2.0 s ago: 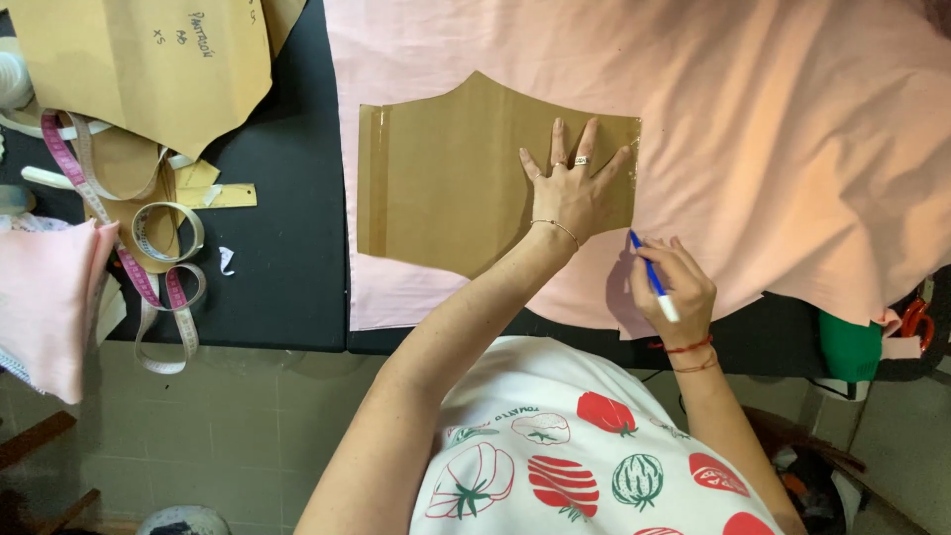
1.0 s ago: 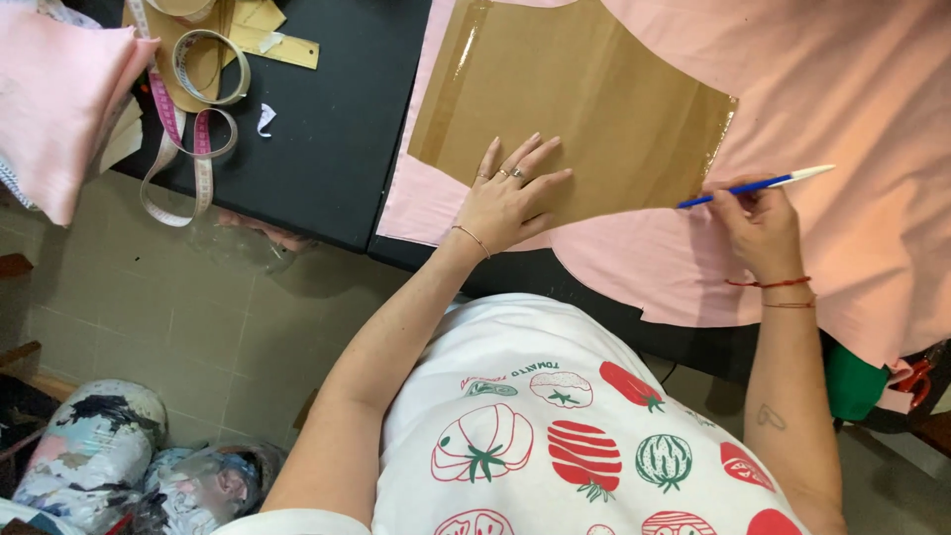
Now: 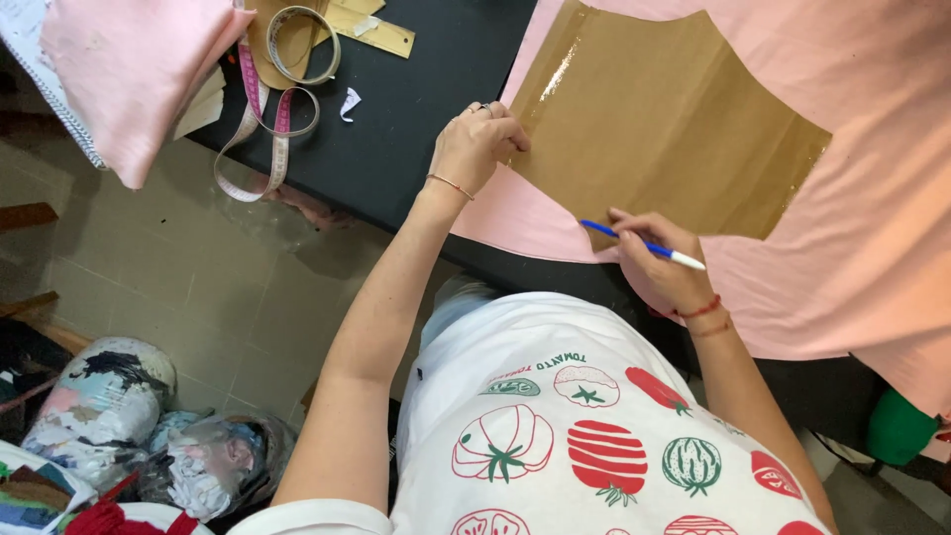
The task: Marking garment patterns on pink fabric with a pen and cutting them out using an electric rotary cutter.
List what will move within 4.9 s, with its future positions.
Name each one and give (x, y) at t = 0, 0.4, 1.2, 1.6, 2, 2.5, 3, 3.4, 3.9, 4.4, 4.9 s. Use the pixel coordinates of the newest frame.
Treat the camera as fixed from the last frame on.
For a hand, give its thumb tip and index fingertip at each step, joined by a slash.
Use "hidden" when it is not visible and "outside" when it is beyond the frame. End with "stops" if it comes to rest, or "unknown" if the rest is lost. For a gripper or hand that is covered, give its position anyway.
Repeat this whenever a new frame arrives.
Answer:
brown cardboard garment pattern: (661, 131) (661, 131) outside outside outside stops
blue pen with white cap: (643, 245) (745, 290) (786, 281) stops
green electric rotary cutter: (901, 425) (901, 425) (934, 421) (927, 400) (866, 455) (782, 484) (687, 406) (706, 390) (760, 326) (821, 252) (872, 190)
left hand: (510, 143)/(518, 150) (638, 254)/(638, 251) (878, 263)/outside outside (804, 300)/(850, 286) (716, 346)/(748, 355) (686, 312)/(709, 313) (677, 309)/(702, 317) (679, 310)/(695, 312) (683, 306)/(693, 308) (702, 283)/(714, 283)
right hand: (619, 232)/(610, 225) (738, 275)/(732, 303) (945, 410)/outside (944, 403)/outside (873, 486)/(927, 497) (789, 503)/(776, 474) (669, 417)/(705, 406) (677, 393)/(700, 387) (720, 326)/(743, 322) (795, 258)/(811, 258) (847, 198)/(862, 193)

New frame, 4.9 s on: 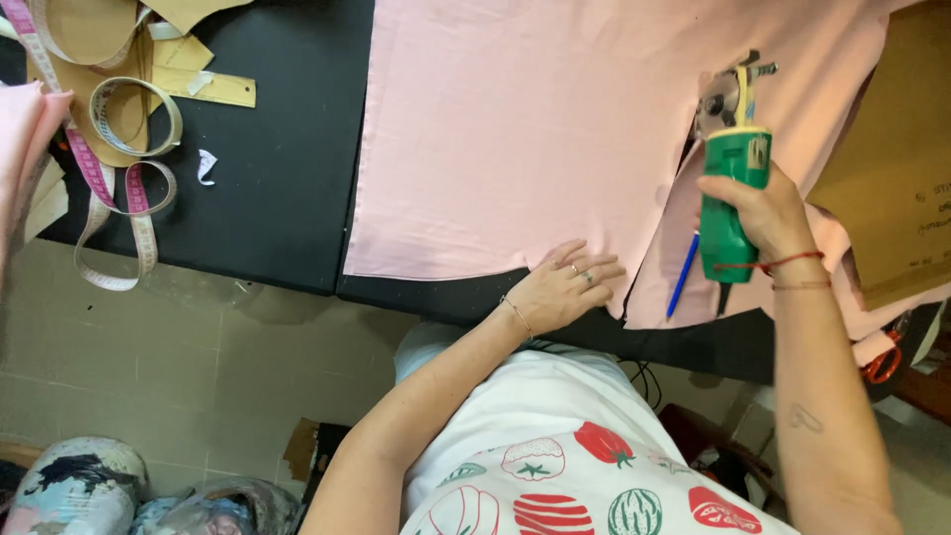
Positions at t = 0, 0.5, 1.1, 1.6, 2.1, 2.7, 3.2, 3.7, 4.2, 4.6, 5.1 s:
green electric rotary cutter: (734, 171) (792, 121) (775, 107) (716, 81) (630, 26) outside outside outside outside (694, 205) (782, 239)
left hand: (599, 292)/(610, 290) (597, 299)/(600, 294) (569, 124)/(574, 123) (553, 119)/(566, 87) (551, 109)/(560, 84) (540, 101)/(541, 83) (537, 104)/(539, 84) (539, 107)/(540, 84) (555, 138)/(563, 84) (571, 282)/(593, 250) (625, 293)/(637, 277)
right hand: (704, 189)/(719, 181) (792, 167)/(781, 113) (785, 148)/(756, 90) (719, 121)/(698, 61) (629, 68)/(634, 36) outside (621, 1)/outside (532, 25)/outside (440, 30)/outside (707, 247)/(684, 187) (806, 277)/(776, 235)

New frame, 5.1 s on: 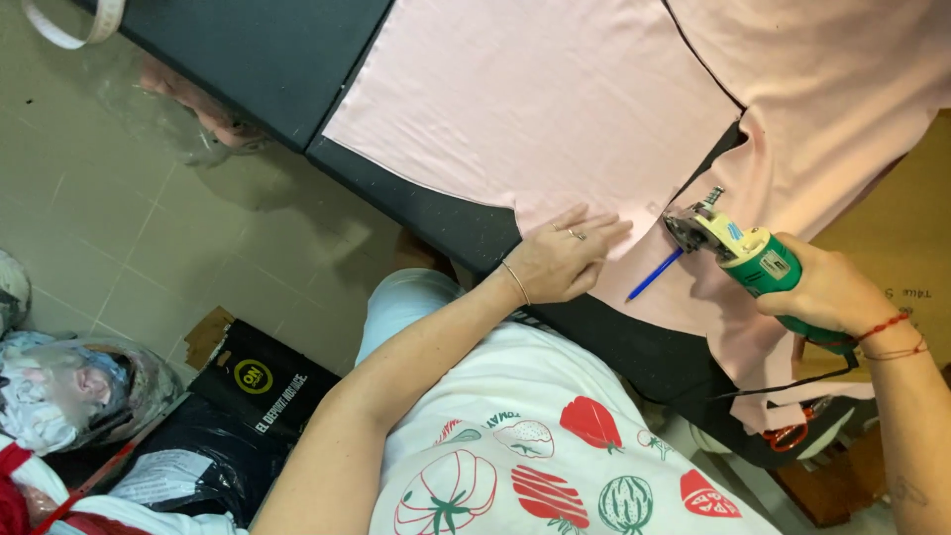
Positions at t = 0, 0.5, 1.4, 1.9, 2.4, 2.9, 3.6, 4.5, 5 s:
green electric rotary cutter: (759, 265) (748, 242) (754, 251) (731, 225) (678, 201) (596, 185) (543, 260) (509, 179) (448, 92)
pink fabric scrap: hidden hidden hidden hidden hidden hidden hidden (422, 152) (387, 128)
left hand: (597, 256)/(615, 244) (599, 271)/(602, 261) (599, 275)/(597, 265) (597, 276)/(596, 266) (594, 278)/(599, 260) (590, 278)/(607, 258) (429, 226)/(423, 208) (427, 199)/(434, 188) (406, 167)/(423, 165)
right hand: (767, 306)/(754, 261) (752, 282)/(741, 228) (762, 292)/(751, 240) (742, 268)/(729, 227) (682, 242)/(674, 194) (604, 230)/(590, 172) (526, 294)/(549, 258) (476, 223)/(515, 178) (426, 146)/(466, 94)

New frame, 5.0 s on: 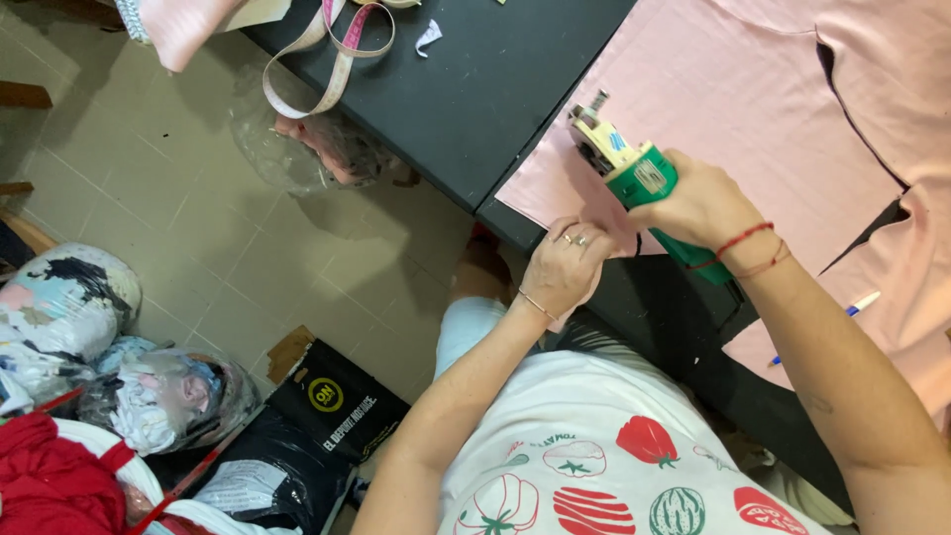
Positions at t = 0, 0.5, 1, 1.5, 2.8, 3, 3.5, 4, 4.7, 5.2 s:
green electric rotary cutter: (642, 181) (585, 242) (532, 193) (556, 154) (659, 16) (665, 11) (582, 176) (587, 226) (708, 384) (853, 426)
pink fabric garment panel: (736, 134) (736, 134) (736, 134) (736, 134) (736, 134) (736, 134) (736, 134) (736, 134) (751, 171) (894, 228)
pink fabric scrap: (557, 201) (470, 142) (458, 139) (458, 139) (458, 139) (458, 139) (456, 147) (276, 132) hidden hidden
narrow pink fabric strip: hidden hidden hidden hidden outside outside (493, 58) (254, 117) hidden hidden
left hand: (601, 246)/(616, 244) (463, 61)/(467, 46) (550, 71)/(584, 60) (556, 70)/(575, 70) (566, 82)/(583, 55) (577, 67)/(577, 61) (442, 128)/(458, 117) (265, 159)/(267, 139) (623, 117)/(607, 86) (861, 201)/(855, 178)
right hand: (621, 229)/(651, 181) (542, 247)/(587, 238) (502, 149)/(536, 200) (529, 97)/(558, 158) outside/(648, 27) outside/(647, 26) (544, 153)/(572, 156) (551, 212)/(549, 220) (679, 368)/(709, 381) (814, 413)/(888, 456)

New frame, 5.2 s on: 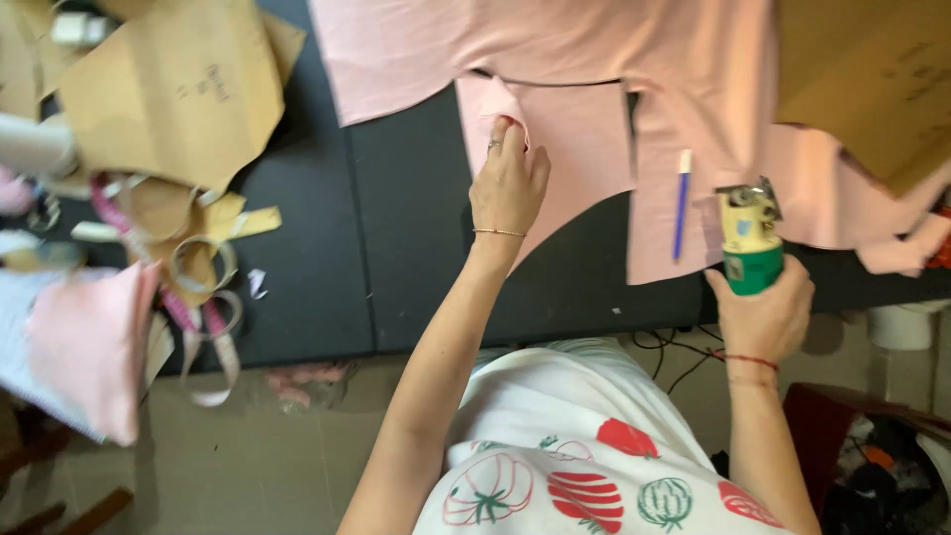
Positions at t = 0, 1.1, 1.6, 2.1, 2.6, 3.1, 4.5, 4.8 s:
blue pen with white cap: (682, 205) (607, 199) (494, 277) (508, 264) (512, 254) (465, 340) (588, 185) (412, 263)
pink fabric garment panel: (557, 156) (450, 181) (450, 181) (450, 181) (450, 181) (450, 181) (552, 151) (434, 177)
roll of masking tape: (204, 265) (210, 266) (416, 288) (449, 316) (453, 315) (409, 280) (352, 187) (352, 187)
left hand: (539, 150)/(523, 141) (235, 294)/(215, 277) (335, 306)/(347, 317) (395, 323)/(408, 337) (396, 319)/(412, 334) (394, 294)/(400, 295) (522, 116)/(505, 120) (374, 202)/(373, 174)
right hand: (709, 276)/(781, 262) (580, 224)/(598, 216) (386, 297)/(414, 298) (387, 286)/(420, 320) (389, 281)/(421, 318) (397, 280)/(389, 272) (542, 171)/(569, 146) (364, 245)/(398, 192)

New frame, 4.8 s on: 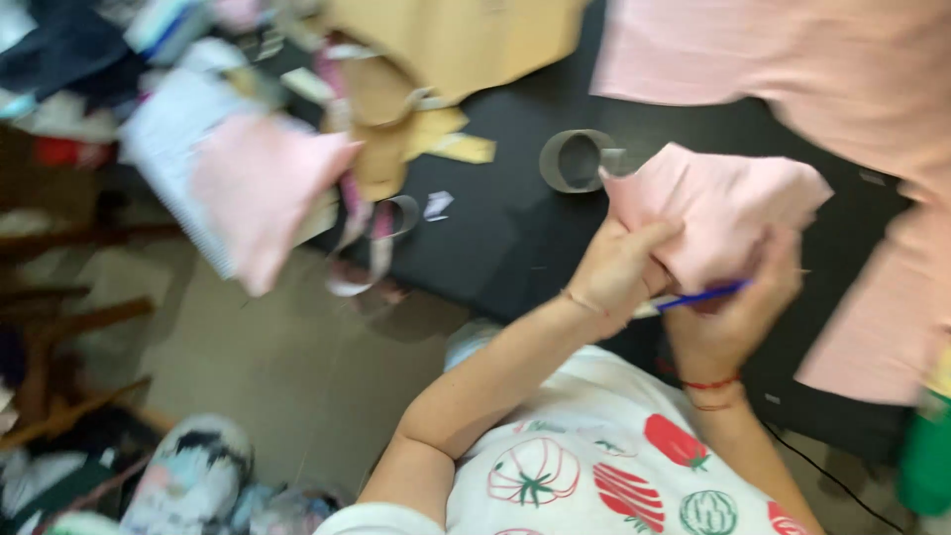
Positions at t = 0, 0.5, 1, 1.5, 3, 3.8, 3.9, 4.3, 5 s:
blue pen with white cap: (695, 297) (290, 248) (380, 178) (466, 218) stops
green electric rotary cutter: (932, 446) (932, 446) (932, 446) (932, 446) (932, 446) (932, 446) (932, 446) (697, 311) (694, 291)
large pink fabric sheet: (832, 67) (832, 67) (832, 67) (832, 67) (918, 163) (813, 124) (820, 142) stops
pink fabric garment panel: (716, 208) (223, 224) (281, 179) (281, 179) (281, 179) (281, 179) (281, 179) (281, 179) hidden
left hand: (676, 215)/(668, 179) (113, 284)/(110, 261) (192, 331)/(160, 319) (362, 228)/(347, 194) outside (804, 246)/(830, 225) (834, 326)/(857, 328) (757, 308)/(751, 272) (726, 310)/(764, 262)
right hand: (664, 259)/(765, 236) (168, 215)/(167, 187) (368, 171)/(352, 157) (513, 261)/(527, 235) (859, 318)/(894, 311) outside outside outside outside

